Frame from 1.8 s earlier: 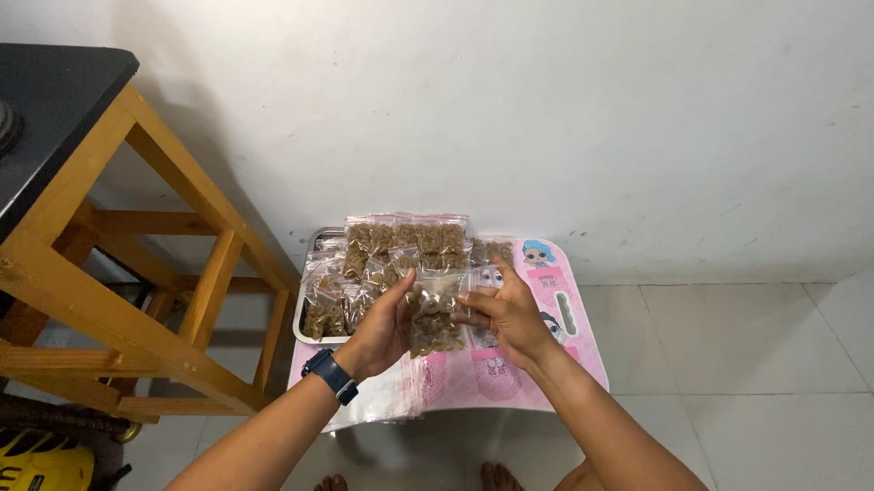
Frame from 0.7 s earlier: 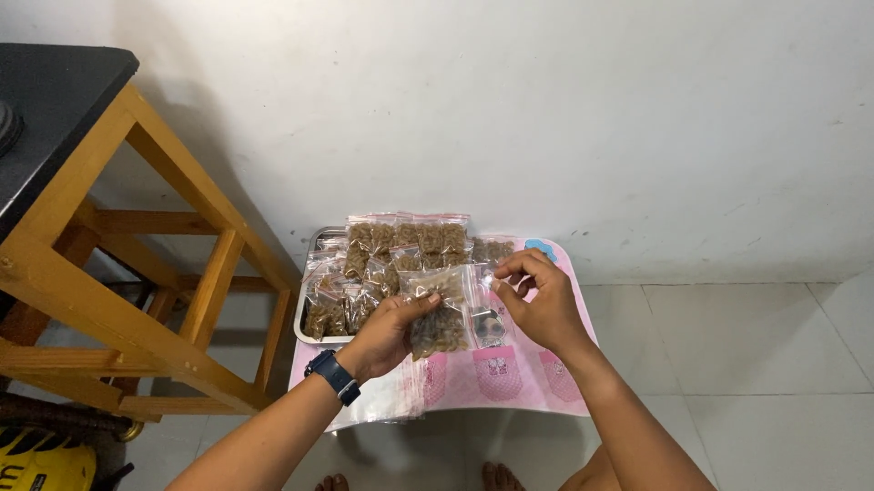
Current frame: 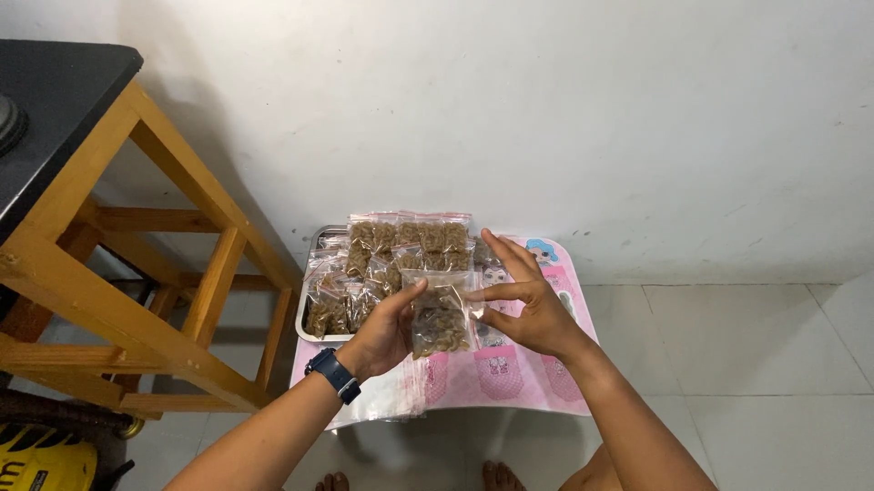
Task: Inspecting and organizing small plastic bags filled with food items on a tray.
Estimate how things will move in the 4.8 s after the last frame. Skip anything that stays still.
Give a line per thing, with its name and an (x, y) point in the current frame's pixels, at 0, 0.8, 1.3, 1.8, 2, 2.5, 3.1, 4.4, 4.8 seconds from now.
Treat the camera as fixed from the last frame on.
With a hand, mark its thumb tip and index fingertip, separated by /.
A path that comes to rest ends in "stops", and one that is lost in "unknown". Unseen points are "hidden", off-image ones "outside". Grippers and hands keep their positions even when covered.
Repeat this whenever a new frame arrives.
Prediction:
left hand: (419, 272)/(446, 294) (442, 297)/(449, 311) (443, 301)/(451, 303) (442, 301)/(455, 305) (444, 296)/(454, 302) (439, 289)/(448, 309) (426, 281)/(454, 299) (440, 298)/(447, 304) (444, 301)/(454, 305)
right hand: (472, 314)/(465, 300) (460, 326)/(450, 304) (469, 318)/(451, 304) (460, 325)/(447, 306) (465, 317)/(444, 304) (472, 313)/(443, 301) (468, 317)/(449, 303) (475, 308)/(452, 294) (478, 314)/(449, 309)

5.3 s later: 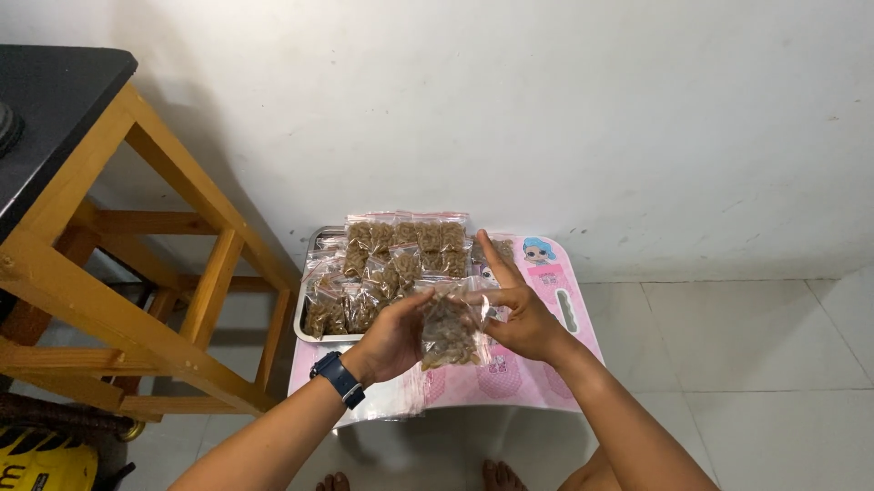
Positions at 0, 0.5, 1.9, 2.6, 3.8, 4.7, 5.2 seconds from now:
clear zip bag of brown food: (449, 331) (449, 332) (449, 312) (453, 311) (444, 292) (453, 289) (469, 298)
left hand: (427, 286)/(457, 295) (421, 289)/(446, 291) (428, 291)/(442, 295) (436, 299)/(445, 292) (424, 286)/(432, 279) (435, 290)/(443, 285) (450, 316)/(444, 287)
right hand: (469, 319)/(452, 304) (458, 328)/(440, 311) (502, 263)/(475, 292) (474, 306)/(482, 305) (465, 300)/(488, 297) (469, 281)/(480, 281) (477, 288)/(489, 282)

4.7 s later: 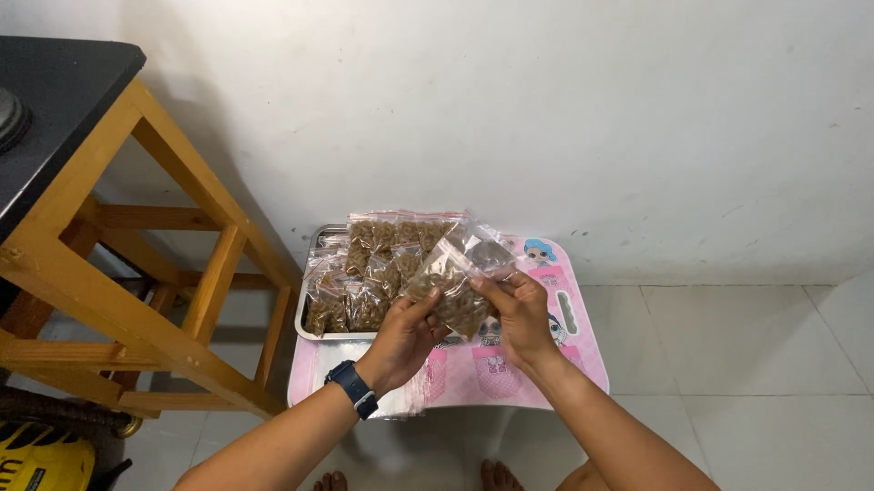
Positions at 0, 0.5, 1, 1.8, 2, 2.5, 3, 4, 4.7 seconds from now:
clear zip bag of brown food: (455, 288) (471, 297) (477, 295) (475, 295) (471, 292) (456, 291) (449, 294) (452, 314) (452, 316)
left hand: (437, 288)/(445, 284) (451, 314)/(446, 286) (451, 315)/(447, 295) (460, 311)/(457, 296) (432, 281)/(452, 292) (440, 293)/(436, 298) (428, 291)/(430, 293) (428, 297)/(436, 303) (430, 295)/(432, 310)
right hand: (472, 280)/(482, 280) (479, 287)/(491, 281) (487, 287)/(496, 280) (484, 287)/(494, 282) (487, 281)/(494, 279) (479, 292)/(487, 284) (488, 276)/(487, 277) (502, 290)/(503, 256) (480, 316)/(490, 249)

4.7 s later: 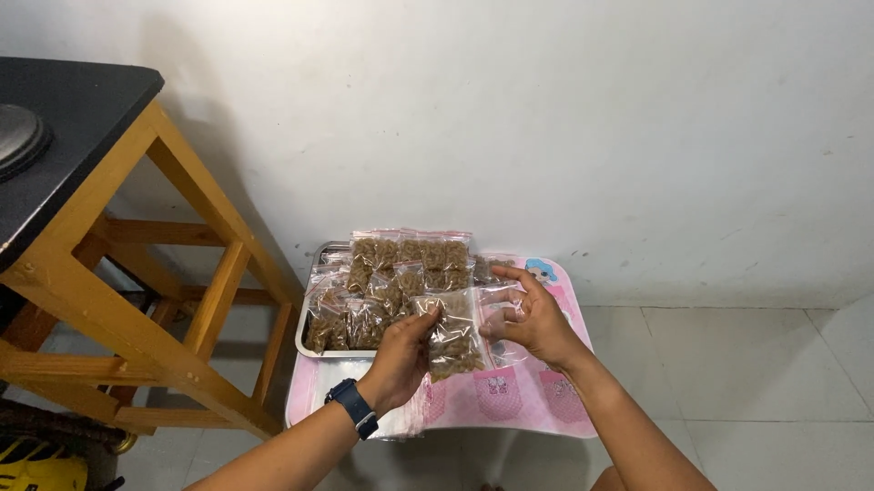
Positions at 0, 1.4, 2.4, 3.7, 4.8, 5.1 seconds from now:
clear zip bag of brown food: (455, 333) (459, 335) (450, 311) (463, 333) (452, 330) (456, 333)
left hand: (433, 312)/(435, 327) (444, 328)/(449, 329) (426, 309)/(430, 309) (418, 295)/(436, 288) (434, 309)/(434, 298) (432, 310)/(436, 295)
right hand: (482, 333)/(492, 268) (481, 327)/(496, 260) (523, 284)/(500, 274) (492, 308)/(480, 301) stops

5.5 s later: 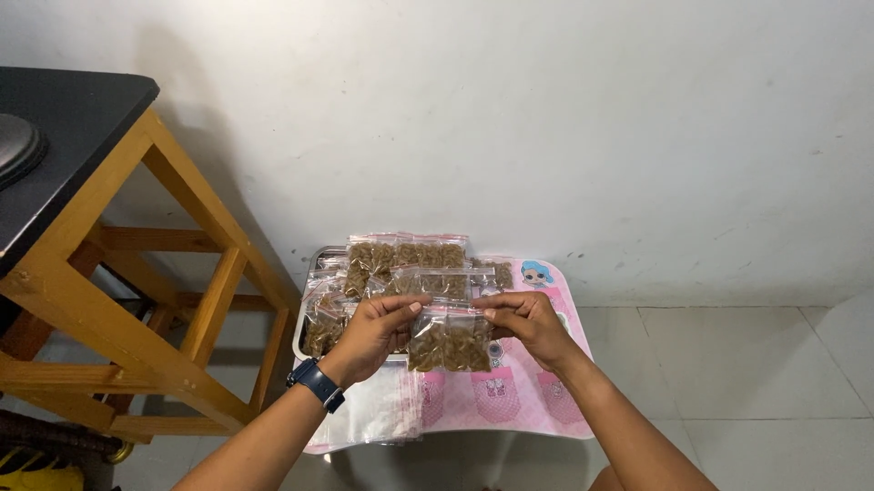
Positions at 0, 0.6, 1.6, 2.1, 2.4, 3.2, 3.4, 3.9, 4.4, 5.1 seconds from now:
clear zip bag of brown food: (449, 337) (452, 337) (452, 336) (452, 336) (453, 335) (455, 315) (450, 318) (431, 316) (435, 321) (455, 346)
left hand: (419, 306)/(428, 297) (411, 300)/(428, 295) (409, 305)/(423, 291) (415, 312)/(421, 302) (421, 323)/(422, 300) (426, 303)/(424, 337) (426, 295)/(442, 336) (408, 290)/(444, 298) (428, 322)/(435, 318) (447, 351)/(460, 325)
right hand: (487, 315)/(477, 304) (491, 310)/(480, 299) (495, 309)/(482, 299) (499, 311)/(485, 308) (488, 313)/(481, 307) (482, 316)/(486, 288) (472, 317)/(470, 290) (427, 359)/(413, 341) (448, 330)/(465, 288) (458, 315)/(447, 329)

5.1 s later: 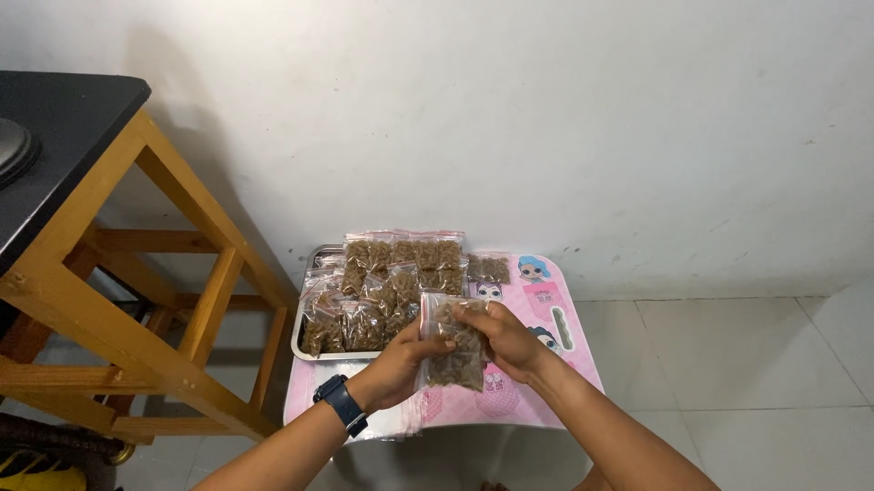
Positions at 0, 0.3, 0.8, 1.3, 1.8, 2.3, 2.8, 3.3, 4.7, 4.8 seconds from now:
clear zip bag of brown food: (453, 342) (455, 342) (463, 326) (462, 324) (460, 322) (463, 312) (457, 311) (449, 309) (448, 318) (448, 317)
left hand: (445, 347)/(458, 322) (446, 344)/(461, 313) (461, 350)/(465, 348) (453, 347)/(460, 344) (454, 349)/(458, 342) (447, 339)/(454, 337) (445, 330)/(451, 334) (436, 316)/(442, 329) (445, 330)/(441, 330) (444, 325)/(439, 326)
right hand: (456, 311)/(445, 326) (459, 310)/(448, 317) (473, 296)/(464, 305) (472, 316)/(464, 305) (467, 324)/(462, 306) (475, 310)/(469, 297) (485, 297)/(477, 291) (477, 298)/(468, 291) (457, 320)/(464, 305) (465, 309)/(468, 303)

